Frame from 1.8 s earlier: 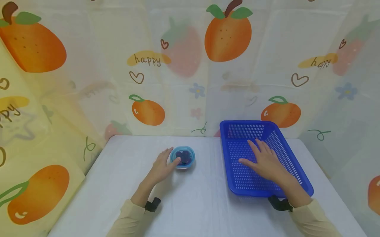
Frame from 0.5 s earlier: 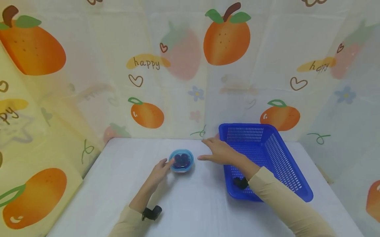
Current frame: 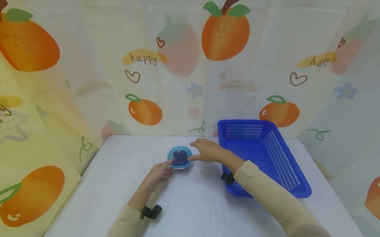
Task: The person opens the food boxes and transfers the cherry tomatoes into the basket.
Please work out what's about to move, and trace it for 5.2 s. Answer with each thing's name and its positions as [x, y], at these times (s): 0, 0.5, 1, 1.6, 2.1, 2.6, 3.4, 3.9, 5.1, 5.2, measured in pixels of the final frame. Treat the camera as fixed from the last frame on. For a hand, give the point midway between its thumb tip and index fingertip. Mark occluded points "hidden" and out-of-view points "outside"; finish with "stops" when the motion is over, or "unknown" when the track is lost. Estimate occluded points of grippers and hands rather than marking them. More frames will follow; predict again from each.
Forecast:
left hand: [167, 162] [170, 168] stops
right hand: [186, 152] [182, 161] [183, 166] [180, 167] [181, 167] [181, 167] [180, 168] [179, 163] stops

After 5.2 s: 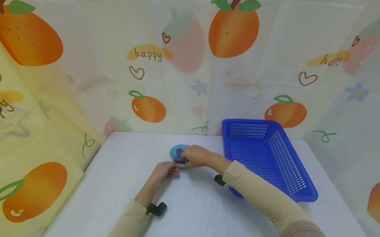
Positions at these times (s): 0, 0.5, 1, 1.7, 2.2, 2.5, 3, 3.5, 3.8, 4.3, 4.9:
blue plastic lid: [180, 153] [181, 154] [182, 150] [194, 135] [202, 132] [203, 138] [203, 139] [199, 143] [200, 143] [197, 144] [200, 148]
right hand: [183, 163] [181, 156] [181, 144] [191, 129] [198, 127] [200, 130] [198, 131] [196, 133] [198, 129] [198, 131] [198, 136]

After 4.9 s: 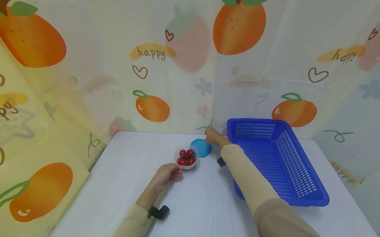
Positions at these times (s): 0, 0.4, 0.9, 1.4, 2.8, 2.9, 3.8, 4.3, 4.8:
red cherry tomato: [182, 153] [182, 153] [182, 153] hidden [181, 155] [180, 155] [186, 143] [208, 129] [243, 129]
right hand: [202, 136] [200, 136] [181, 148] [176, 153] [177, 156] [177, 156] [181, 147] [203, 131] [237, 130]

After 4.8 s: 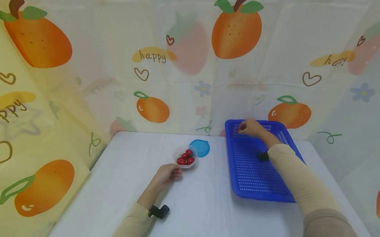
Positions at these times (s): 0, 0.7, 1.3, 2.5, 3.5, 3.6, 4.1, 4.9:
red cherry tomato: [240, 130] [237, 140] stops
red cherry tomato: [180, 161] [180, 161] [180, 161] [180, 161] [180, 160] [180, 160] [181, 158] [213, 127]
right hand: [235, 131] [233, 142] [234, 137] [181, 152] [177, 162] [177, 162] [177, 159] [209, 127]

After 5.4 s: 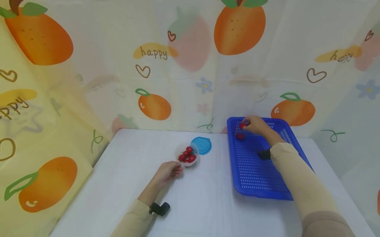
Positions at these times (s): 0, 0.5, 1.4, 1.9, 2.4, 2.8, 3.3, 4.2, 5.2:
red cherry tomato: [243, 125] [248, 131] [251, 138] stops
right hand: [238, 126] [243, 132] [247, 132] [235, 121] [216, 120] [198, 127] [183, 140] [183, 153] [182, 152]

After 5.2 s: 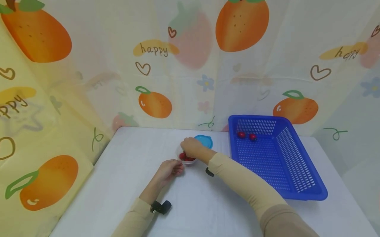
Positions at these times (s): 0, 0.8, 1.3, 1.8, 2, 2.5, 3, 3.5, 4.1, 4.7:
red cherry tomato: hidden [190, 129] [215, 119] [242, 120] [250, 122] [261, 130] [262, 134] hidden hidden [269, 137]
right hand: [182, 151] [185, 132] [208, 122] [236, 122] [243, 124] [254, 132] [256, 136] [255, 134] [236, 120] [200, 133]

